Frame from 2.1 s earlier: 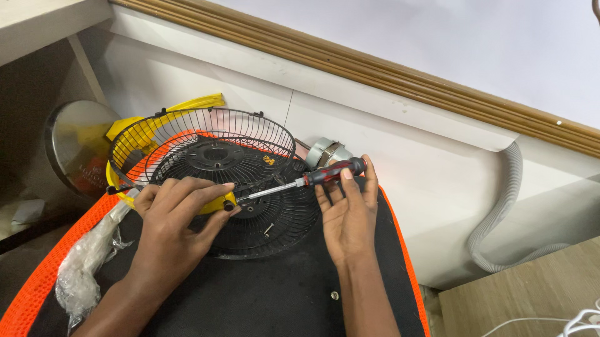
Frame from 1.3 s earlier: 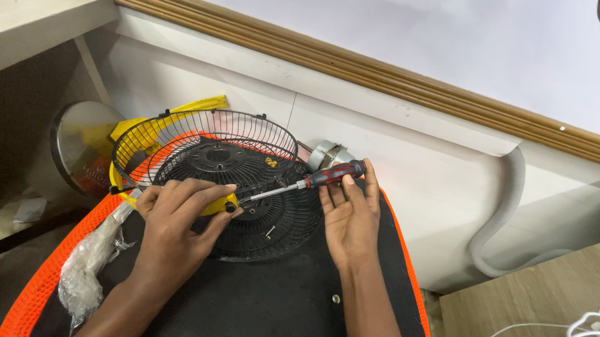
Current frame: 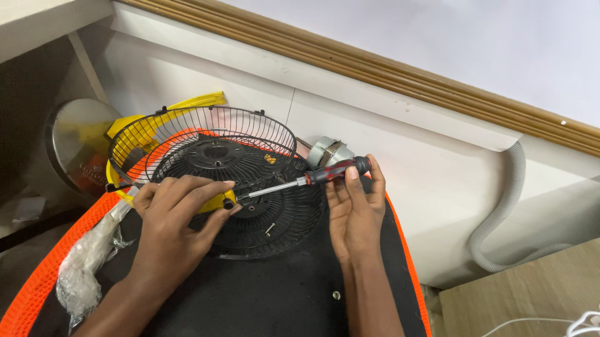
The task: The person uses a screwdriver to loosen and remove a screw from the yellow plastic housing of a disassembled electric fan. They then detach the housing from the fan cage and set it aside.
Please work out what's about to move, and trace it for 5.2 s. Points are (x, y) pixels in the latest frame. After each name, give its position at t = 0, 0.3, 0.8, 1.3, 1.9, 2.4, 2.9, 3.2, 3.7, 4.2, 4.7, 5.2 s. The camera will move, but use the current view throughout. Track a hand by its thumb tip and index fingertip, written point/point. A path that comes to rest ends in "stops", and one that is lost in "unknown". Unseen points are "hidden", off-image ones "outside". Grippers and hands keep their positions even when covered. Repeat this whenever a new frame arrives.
red and black screwdriver: (307, 180) (305, 179) (304, 180) (303, 183) (301, 184) (298, 184) (300, 182) (299, 181) (297, 184) stops
right hand: (353, 169)/(368, 152) (348, 171)/(364, 153) (347, 174)/(356, 159) (345, 176)/(356, 159) (341, 176)/(356, 165) (346, 176)/(354, 160) (354, 170)/(361, 157) (347, 173)/(358, 158) (347, 177)/(362, 157) (348, 173)/(361, 156) (352, 173)/(363, 159) (346, 178)/(357, 157)

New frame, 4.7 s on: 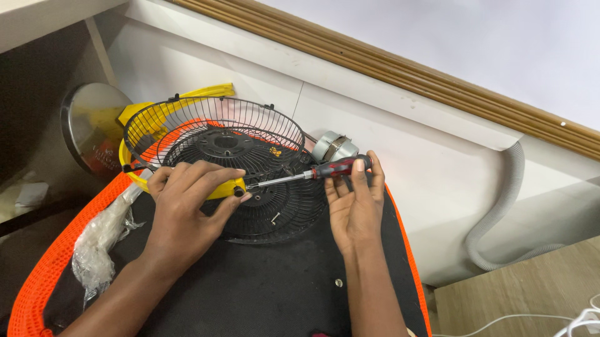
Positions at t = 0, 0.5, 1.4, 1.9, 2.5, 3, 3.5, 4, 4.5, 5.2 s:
red and black screwdriver: (312, 173) (311, 172) (311, 172) (312, 173) (312, 171) (311, 171) (323, 181) (250, 236) stops
right hand: (361, 165)/(370, 153) (355, 169)/(365, 151) (356, 167)/(361, 152) (355, 167)/(367, 150) (354, 167)/(367, 149) (352, 163)/(367, 145) (364, 170)/(377, 161) (279, 193)/(295, 177) (251, 177)/(246, 191) (246, 183)/(244, 197)

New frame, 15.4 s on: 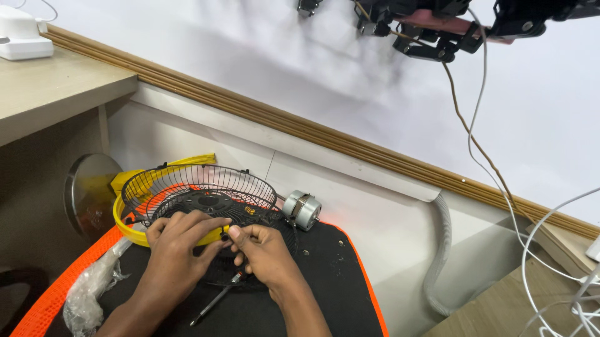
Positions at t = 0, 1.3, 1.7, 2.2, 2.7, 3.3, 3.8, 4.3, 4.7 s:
right hand: (230, 229)/(230, 243) (234, 230)/(231, 245) (234, 231)/(229, 243) (237, 228)/(234, 245) (233, 228)/(229, 245) (234, 229)/(232, 247) (234, 230)/(231, 248) (234, 236)/(229, 242) (239, 237)/(238, 236)

